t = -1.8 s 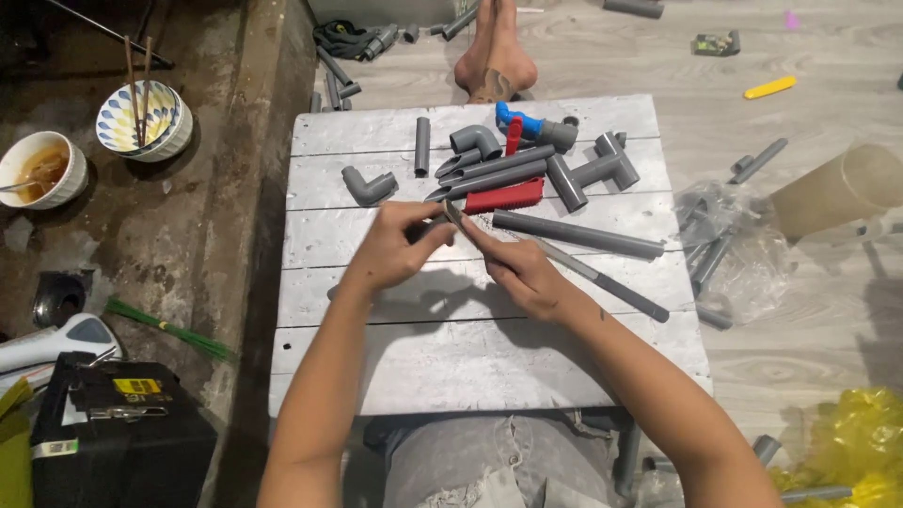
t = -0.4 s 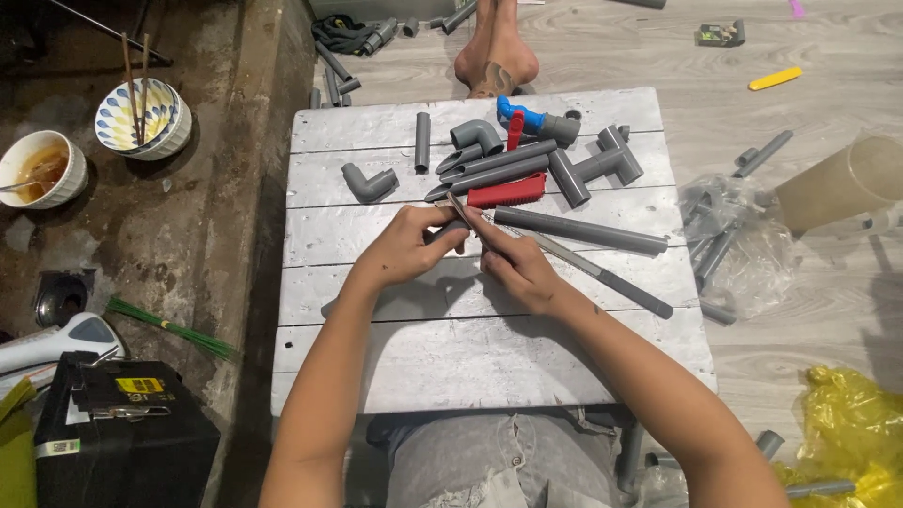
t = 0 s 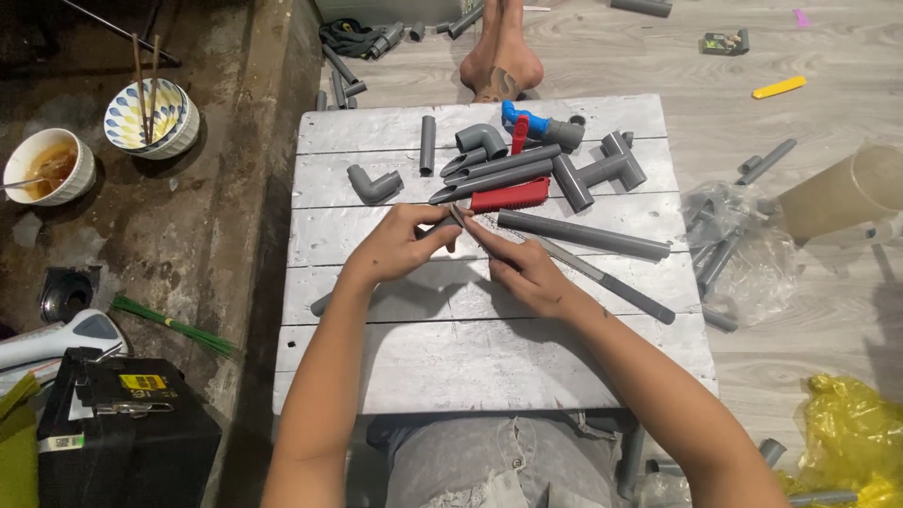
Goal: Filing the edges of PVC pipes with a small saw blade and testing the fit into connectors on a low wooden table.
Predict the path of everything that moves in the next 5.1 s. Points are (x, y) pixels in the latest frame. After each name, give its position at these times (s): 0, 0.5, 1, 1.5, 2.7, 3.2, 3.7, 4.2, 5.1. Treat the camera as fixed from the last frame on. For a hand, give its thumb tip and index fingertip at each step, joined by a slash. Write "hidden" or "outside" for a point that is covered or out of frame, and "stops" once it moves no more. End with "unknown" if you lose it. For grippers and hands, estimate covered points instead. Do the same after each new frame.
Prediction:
long grey PVC pipe: (388, 262) (390, 263) (394, 263) (395, 263) (399, 273) (399, 264) (402, 269) (389, 238) (400, 262)
flat dark file blade with rounded ends: (488, 251) (492, 245) (500, 251) (502, 246) (496, 255) (532, 231) (533, 206) (499, 209) (513, 240)
left hand: (458, 231)/(455, 244) (463, 229)/(461, 240) (465, 224)/(462, 234) (465, 223)/(469, 207) (469, 241)/(466, 247) (470, 226)/(477, 206) (471, 239)/(475, 224) (434, 201)/(433, 191) (461, 226)/(464, 202)
right hand: (492, 260)/(463, 215) (499, 250)/(469, 207) (510, 251)/(473, 207) (503, 240)/(479, 202) (488, 245)/(461, 206) (538, 204)/(512, 185) (543, 197)/(547, 181) (515, 214)/(521, 202) (503, 227)/(487, 194)

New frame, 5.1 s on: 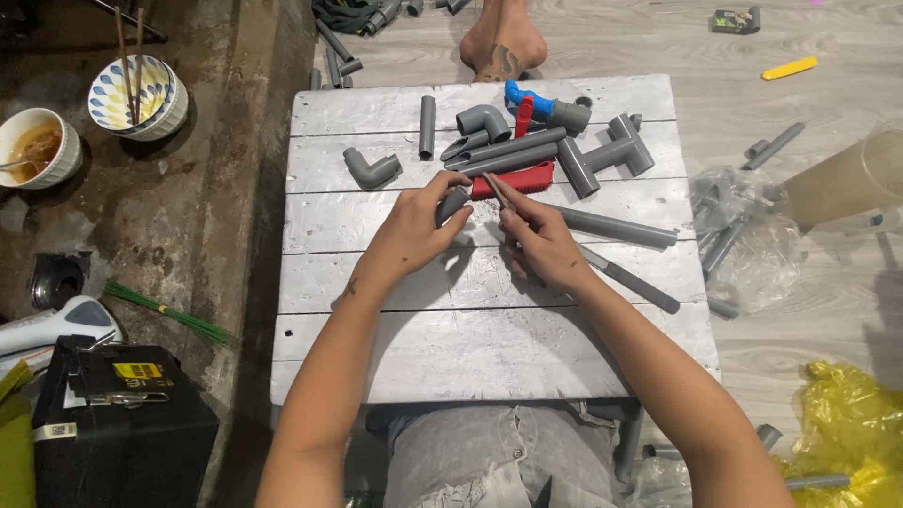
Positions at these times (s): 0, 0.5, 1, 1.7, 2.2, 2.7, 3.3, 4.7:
flat dark file blade with rounded ends: (516, 227) (508, 236) (506, 240) (514, 255) stops
left hand: (463, 213)/(467, 188) (471, 215)/(464, 205) (469, 216)/(468, 209) (477, 226)/(472, 210) (484, 232)/(483, 214) stops
right hand: (507, 214)/(490, 179) (496, 224)/(480, 192) (489, 227)/(476, 191) (499, 236)/(485, 206) (508, 239)/(496, 210) stops

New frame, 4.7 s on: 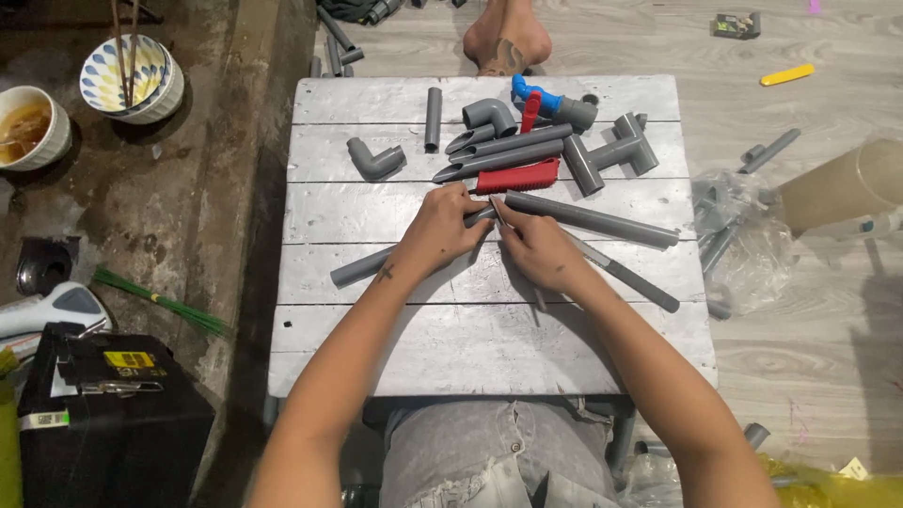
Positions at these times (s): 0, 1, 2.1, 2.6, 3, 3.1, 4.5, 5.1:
long grey PVC pipe: (413, 246) (409, 251) (409, 251) (408, 251) (406, 227) (406, 221) (414, 247) (411, 257)
flat dark file blade with rounded ends: (516, 254) (561, 214) (520, 242) (535, 224) (538, 221) (536, 223) (520, 239) (518, 241)
left hand: (485, 223)/(486, 204) (436, 173)/(491, 149) (428, 160)/(503, 156) (487, 224)/(480, 200) (482, 200)/(478, 182) (484, 202)/(480, 181) (494, 218)/(484, 200) (488, 225)/(484, 208)
right hand: (505, 232)/(494, 205) (566, 186)/(551, 147) (527, 209)/(515, 217) (540, 209)/(508, 176) (546, 209)/(521, 173) (544, 210)/(519, 175) (519, 233)/(495, 197) (511, 233)/(492, 195)

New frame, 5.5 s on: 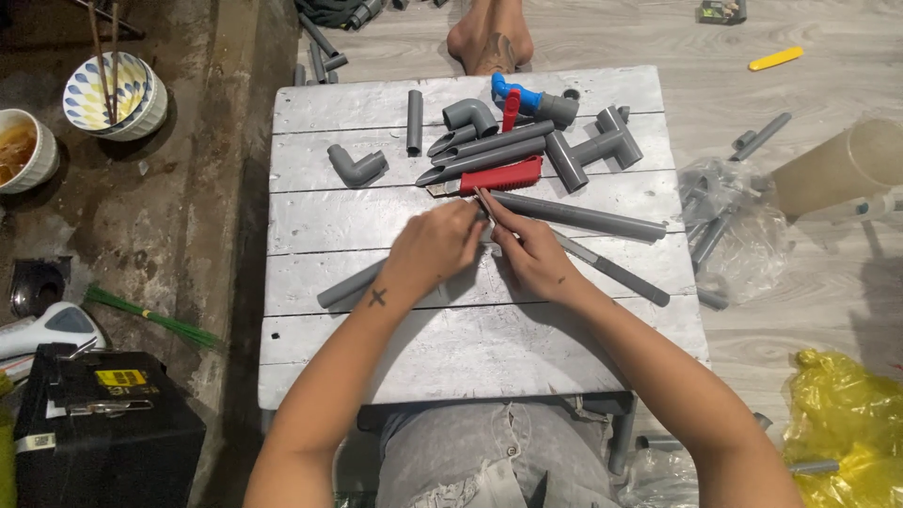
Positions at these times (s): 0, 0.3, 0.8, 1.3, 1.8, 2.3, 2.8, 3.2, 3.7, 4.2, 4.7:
flat dark file blade with rounded ends: (508, 237) (502, 239) (503, 233) (505, 236) (503, 236) (504, 236) (506, 235) (542, 207) (534, 195) (542, 181) (481, 193)
left hand: (479, 224)/(474, 212) (473, 220)/(468, 215) (471, 210)/(467, 193) (477, 219)/(473, 207) (475, 219)/(469, 216) (475, 214)/(468, 219) (479, 215)/(468, 227) (474, 220)/(477, 225) (470, 211)/(472, 218) (454, 193)/(460, 205) (469, 206)/(475, 212)
right hand: (499, 229)/(480, 188) (494, 231)/(476, 190) (495, 226)/(476, 185) (495, 227)/(475, 186) (495, 229)/(472, 185) (495, 231)/(471, 187) (497, 231)/(472, 187) (547, 183)/(534, 154) (555, 180)/(572, 163) (563, 174)/(587, 169) (499, 221)/(506, 183)

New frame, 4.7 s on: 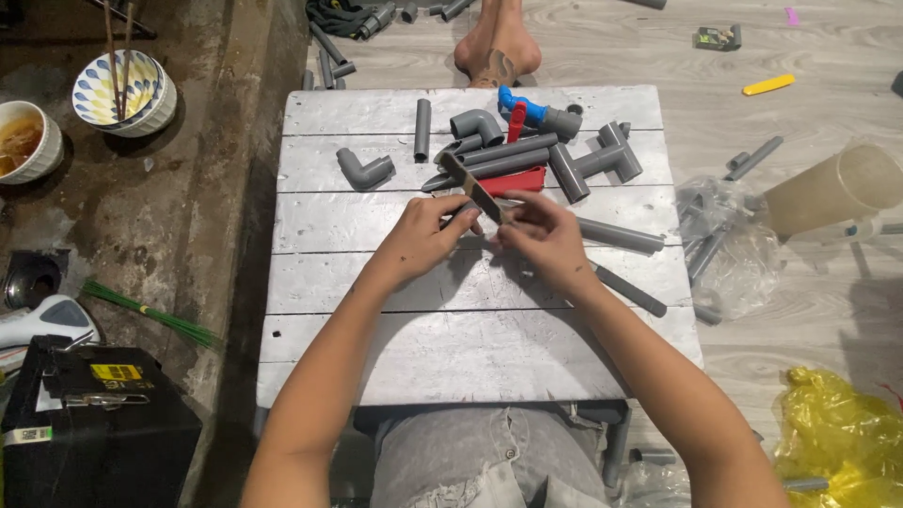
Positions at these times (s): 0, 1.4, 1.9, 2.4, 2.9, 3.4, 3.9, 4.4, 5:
flat dark file blade with rounded ends: (484, 202) (485, 213) (489, 224) (487, 219) (490, 222) (490, 223) (484, 210) (491, 213) (482, 210)
left hand: (474, 214)/(479, 220) (476, 231)/(476, 226) (483, 236)/(479, 232) (485, 242)/(483, 241) (487, 246)/(481, 245) (490, 247)/(479, 250) (489, 244)/(480, 245) (488, 245)/(486, 241) (481, 239)/(472, 243)
right hand: (502, 229)/(508, 193) (500, 238)/(477, 198) stops

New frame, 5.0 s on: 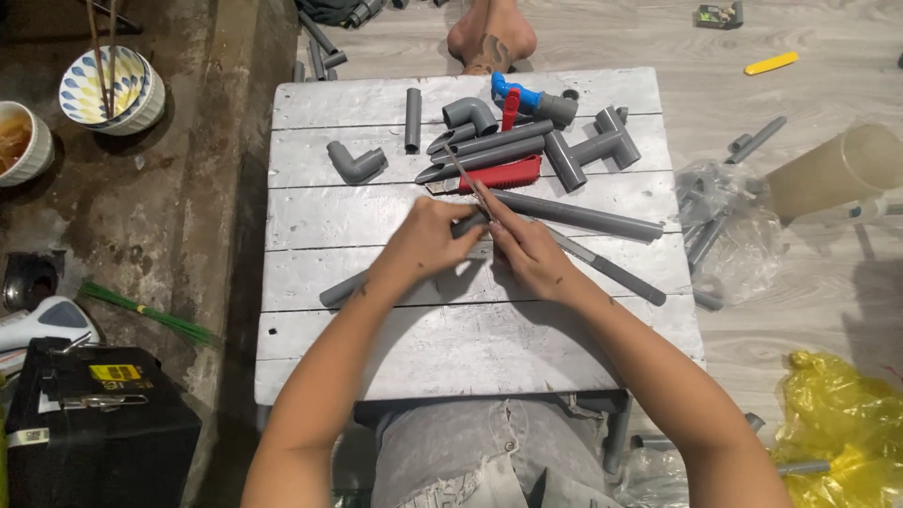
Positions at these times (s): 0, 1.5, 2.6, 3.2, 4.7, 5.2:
long grey PVC pipe: (404, 258) (376, 243) stops
flat dark file blade with rounded ends: (480, 199) (562, 237) (566, 175) (531, 168) (556, 156) (587, 173)
grey H-shaped PVC tee assembly: (590, 150) (595, 145) (454, 200) (476, 226) (485, 224) (478, 220)
left hand: (480, 229)/(470, 233) (474, 205)/(471, 199) (479, 222)/(468, 175) (476, 208)/(486, 183) (508, 247)/(502, 171) (504, 242)/(501, 168)
right hand: (497, 228)/(474, 185) (566, 176)/(596, 172) (576, 185)/(552, 207) (544, 213)/(518, 169) (548, 202)/(542, 153) (556, 192)/(550, 171)

